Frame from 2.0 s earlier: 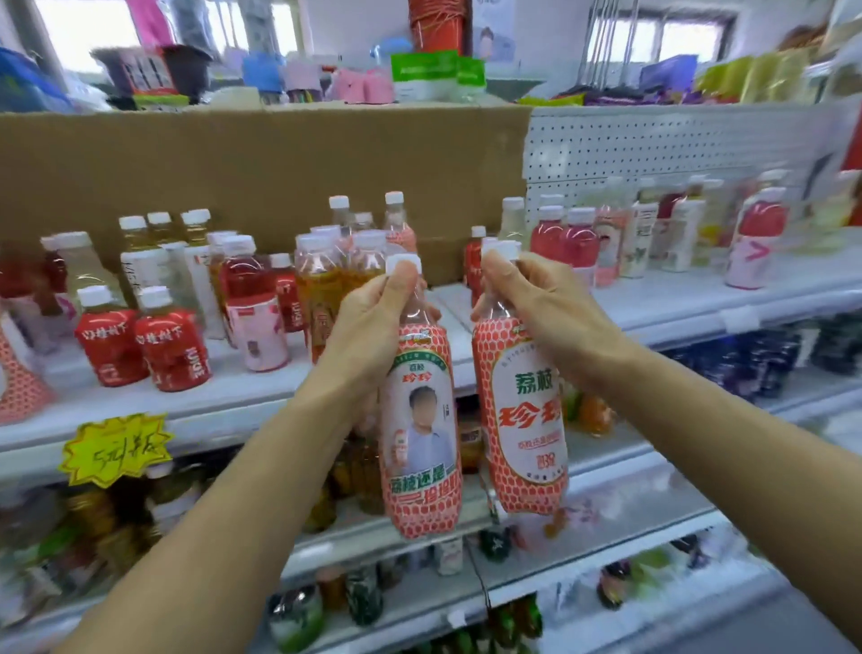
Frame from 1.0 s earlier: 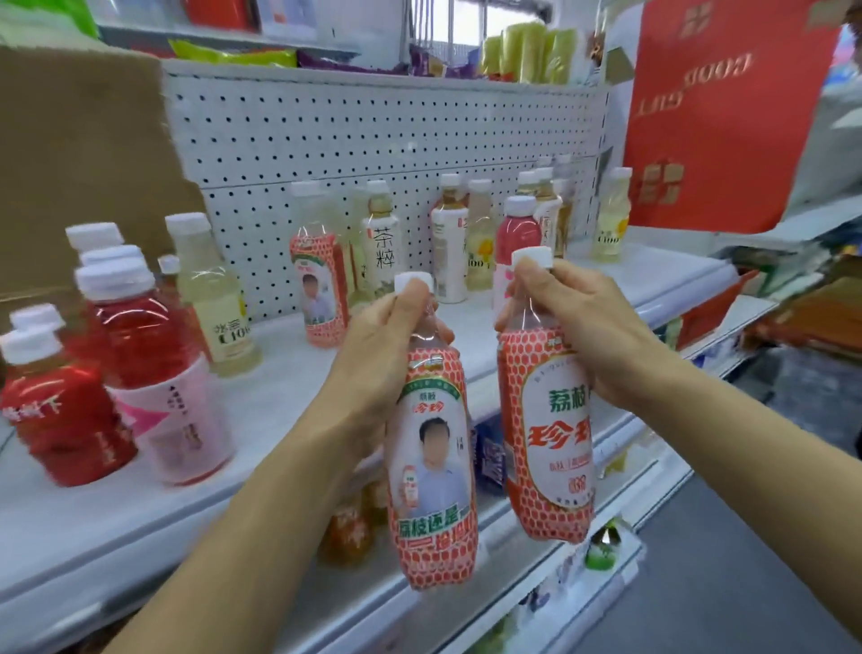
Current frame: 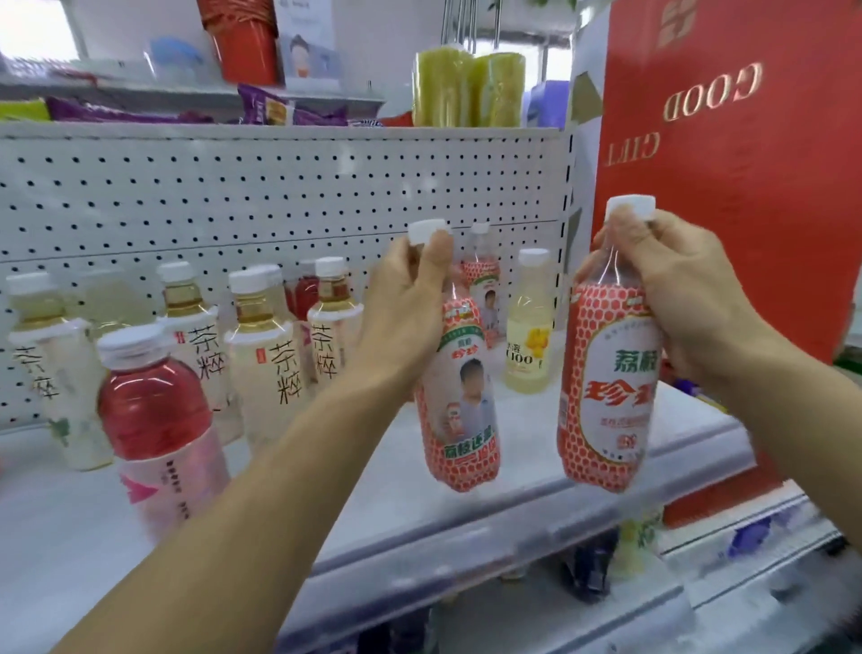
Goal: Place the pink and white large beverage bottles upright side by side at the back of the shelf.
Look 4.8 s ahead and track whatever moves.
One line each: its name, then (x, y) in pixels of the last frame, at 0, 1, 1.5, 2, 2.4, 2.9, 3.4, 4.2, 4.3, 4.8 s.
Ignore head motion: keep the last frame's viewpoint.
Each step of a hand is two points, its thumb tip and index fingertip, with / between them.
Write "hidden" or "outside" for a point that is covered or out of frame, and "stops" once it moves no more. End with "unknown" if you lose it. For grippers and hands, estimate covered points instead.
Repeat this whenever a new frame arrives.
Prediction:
pink lychee soda bottle: (455, 375) (457, 291) stops
pink lychee soda bottle: (610, 367) (594, 360) (534, 332) (500, 316) stops
pale yellow C100 bottle: (529, 326) (529, 326) (500, 358) (479, 355) (494, 359) (512, 361) (492, 382) outside outside (63, 426)
gold and red energy drink bottle: (415, 333) (415, 333) (415, 333) (415, 333) (430, 348) (439, 378) (365, 429) outside outside outside
left hand: (444, 219)/(453, 262) (565, 240)/(513, 222) (522, 273)/(490, 262) (431, 259)/(383, 253) (459, 263)/(432, 287) (494, 341)/(435, 318) (415, 367)/(351, 346) outside outside outside
right hand: (608, 203)/(597, 243) (616, 245)/(609, 260) (550, 239)/(551, 248) (539, 256)/(546, 232) (484, 328)/(472, 310) (494, 361)/(497, 326) (475, 365)/(467, 333) outside outside outside/(82, 367)

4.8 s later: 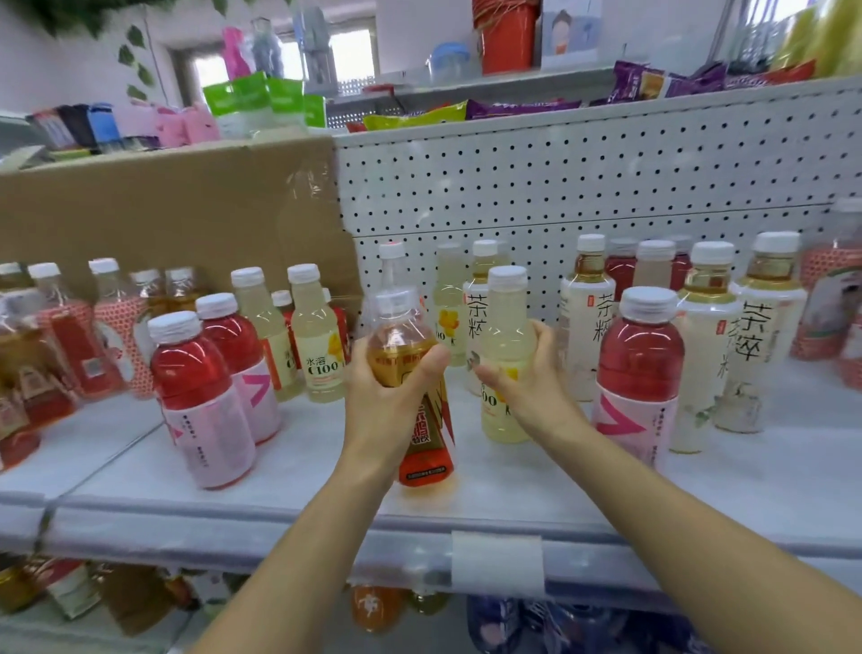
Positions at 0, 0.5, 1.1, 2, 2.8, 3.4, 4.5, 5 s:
gold and red energy drink bottle: (409, 391) (441, 408) (453, 400) (92, 522) outside outside outside outside
red vitamin water bottle with pink label: (638, 380) (638, 380) (576, 386) (305, 445) (66, 477) (81, 412) hidden hidden
left hand: (450, 349)/(407, 325) (486, 393)/(424, 338) (498, 413)/(423, 341) (178, 518)/(149, 417) outside outside outside outside
right hand: (475, 367)/(525, 317) (564, 400)/(590, 347) (528, 400)/(579, 338) (240, 467)/(313, 387) outside/(83, 419) (27, 433)/(97, 363) outside outside

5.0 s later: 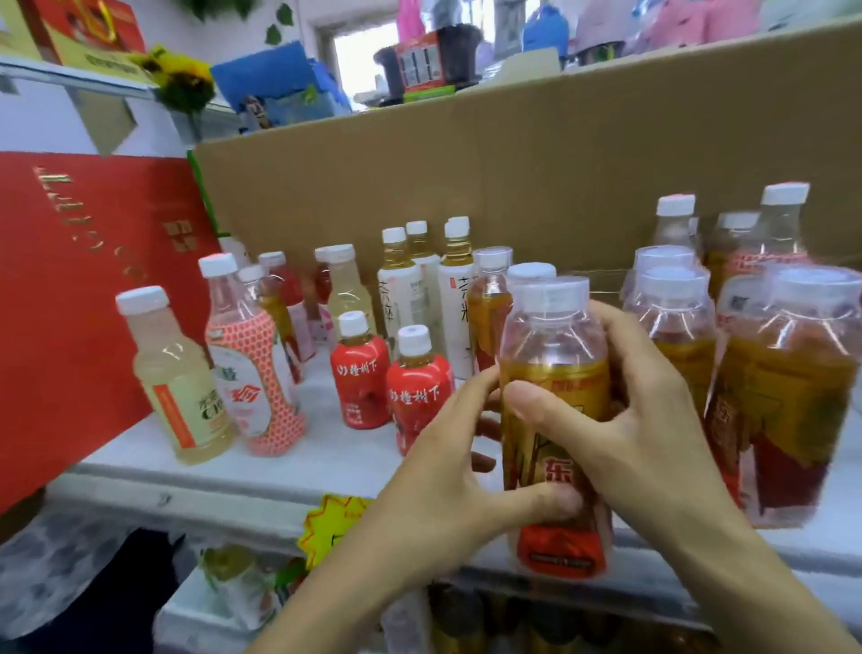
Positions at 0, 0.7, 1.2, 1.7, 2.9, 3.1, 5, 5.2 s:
gold and red energy drink bottle: (555, 429) (579, 401) (578, 401) (597, 410) (833, 394) stops
gold and red energy drink bottle: (781, 398) (781, 398) (776, 399) outside outside outside outside outside
gold and red energy drink bottle: (660, 267) (660, 267) (660, 267) (660, 267) (660, 267) (660, 267) (694, 313) (702, 307)
left hand: (581, 492)/(534, 368) (600, 464)/(554, 352) (626, 463)/(536, 331) (659, 481)/(570, 351) (814, 310)/(703, 190) (816, 201)/(687, 149) (722, 257)/(710, 232) (735, 239)/(718, 213)
right hand: (516, 397)/(548, 309) (530, 376)/(605, 296) (739, 327)/(812, 268) (832, 304)/outside (861, 349)/(798, 276) (791, 175)/(773, 163) outside/(848, 274) outside/(838, 271)

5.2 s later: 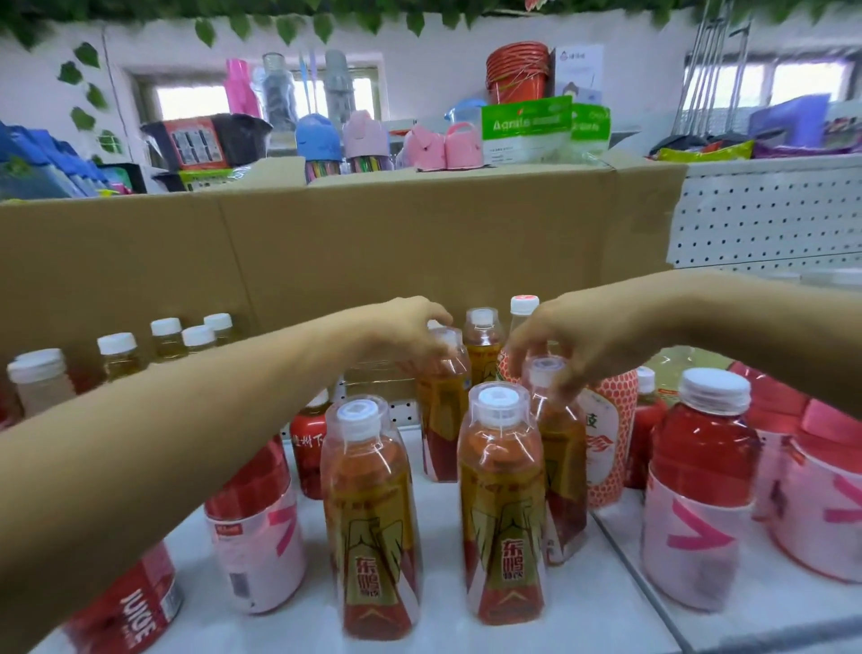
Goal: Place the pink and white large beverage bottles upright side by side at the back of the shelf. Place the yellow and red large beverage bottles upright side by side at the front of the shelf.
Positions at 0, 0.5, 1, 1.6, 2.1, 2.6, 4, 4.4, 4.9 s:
gold and red energy drink bottle: (558, 458) (487, 379) (494, 392) (502, 405) (502, 405) (502, 405) (502, 405) hidden hidden
gold and red energy drink bottle: (372, 519) (376, 519) (433, 465) (435, 465) (435, 465) (435, 465) (435, 465) hidden hidden
gold and red energy drink bottle: (443, 407) (446, 349) (446, 349) (446, 349) (446, 349) (446, 349) hidden hidden hidden
pink lychee soda bottle: (519, 344) (519, 344) (519, 344) (519, 344) (557, 390) (597, 234) hidden hidden outside
pink lychee soda bottle: (607, 429) (607, 429) (607, 429) (607, 429) (620, 415) (682, 259) hidden hidden outside
left hand: (456, 347)/(452, 318) (415, 457)/(398, 415) (462, 370)/(444, 356) (562, 312)/(520, 260) (549, 319)/(535, 317) (583, 106)/(564, 119) unknown
right hand: (553, 409)/(513, 384) (461, 349)/(461, 348) (487, 451)/(455, 380) (606, 346)/(588, 306) (603, 335)/(610, 334) (669, 139)/(664, 147) unknown

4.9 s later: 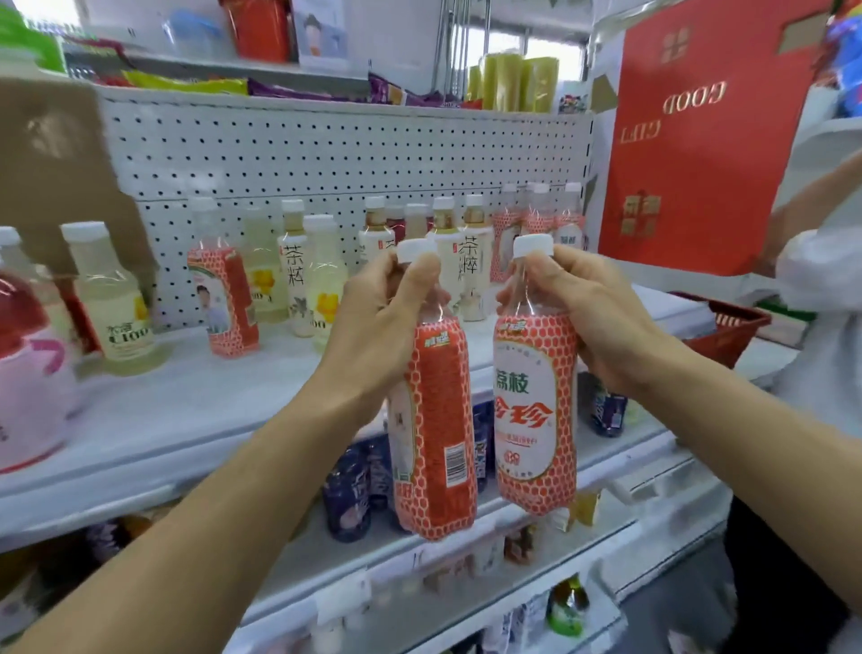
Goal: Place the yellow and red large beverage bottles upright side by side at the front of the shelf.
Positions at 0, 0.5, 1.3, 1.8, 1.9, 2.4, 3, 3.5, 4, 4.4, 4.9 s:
pink lychee soda bottle: (431, 411) (544, 277) (566, 257) (561, 252) (561, 252) (561, 252) (561, 252) (561, 252) hidden hidden hidden
pink lychee soda bottle: (535, 394) (605, 252) (600, 248) (597, 247) (597, 247) (597, 247) (597, 247) hidden hidden hidden hidden
white tea bottle with green leaf label: (444, 243) (444, 243) (444, 243) (444, 243) (448, 264) (438, 268) (447, 296) (361, 461) outside hidden hidden
white tea bottle with pale flower label: (474, 259) (474, 259) (474, 259) (474, 259) (474, 259) (472, 261) (509, 284) (447, 412) outside outside hidden
left hand: (432, 249)/(437, 279) (555, 178)/(551, 197) (587, 207)/(569, 193) (485, 263)/(437, 226) (477, 273)/(422, 247) (465, 276)/(428, 263) (477, 283)/(442, 273) (412, 429)/(344, 424) outside unknown
right hand: (525, 254)/(511, 273) (610, 170)/(599, 183) (588, 207)/(596, 193) (506, 246)/(509, 212) (483, 256)/(483, 228) (457, 271)/(464, 251) (501, 275)/(485, 268) (441, 405)/(412, 379) outside unknown

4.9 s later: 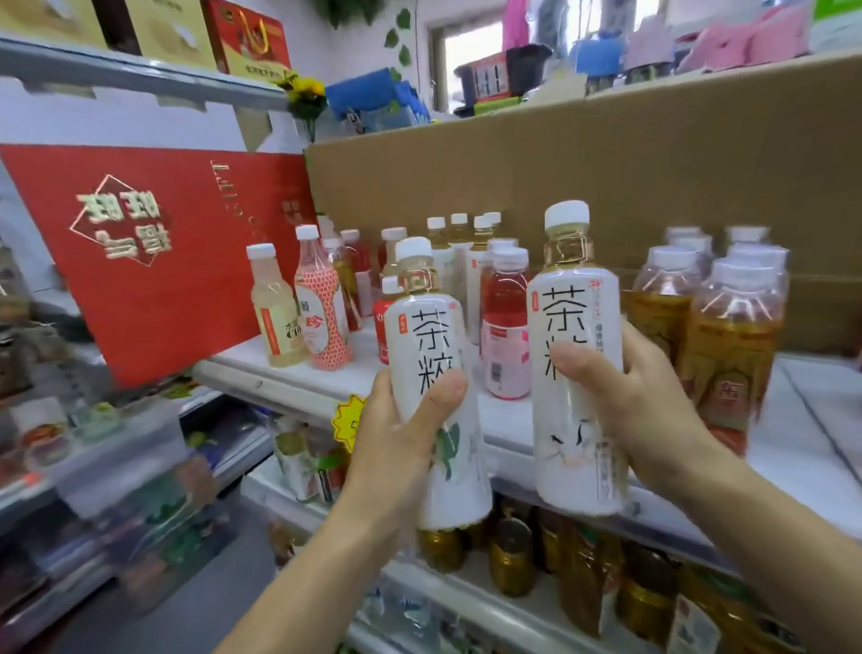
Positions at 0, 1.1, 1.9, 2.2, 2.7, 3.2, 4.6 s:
white tea bottle with green leaf label: (436, 391) (401, 209) (410, 273) (409, 285) (411, 279) (411, 279) hidden
white tea bottle with pale flower label: (576, 367) (445, 212) (449, 271) (448, 279) (427, 270) (427, 270) hidden
small red hawthorn juice bottle: (388, 321) (388, 321) (388, 321) (388, 321) (388, 321) (387, 324) outside
left hand: (462, 380)/(446, 359) (427, 201)/(405, 172) (434, 261)/(426, 228) (432, 278)/(425, 243) (415, 258)/(412, 247) (409, 326)/(389, 294) unknown
right hand: (553, 354)/(547, 322) (424, 205)/(453, 176) (426, 267)/(449, 238) (427, 277)/(455, 254) (416, 243)/(422, 209) (392, 346)/(440, 307) unknown

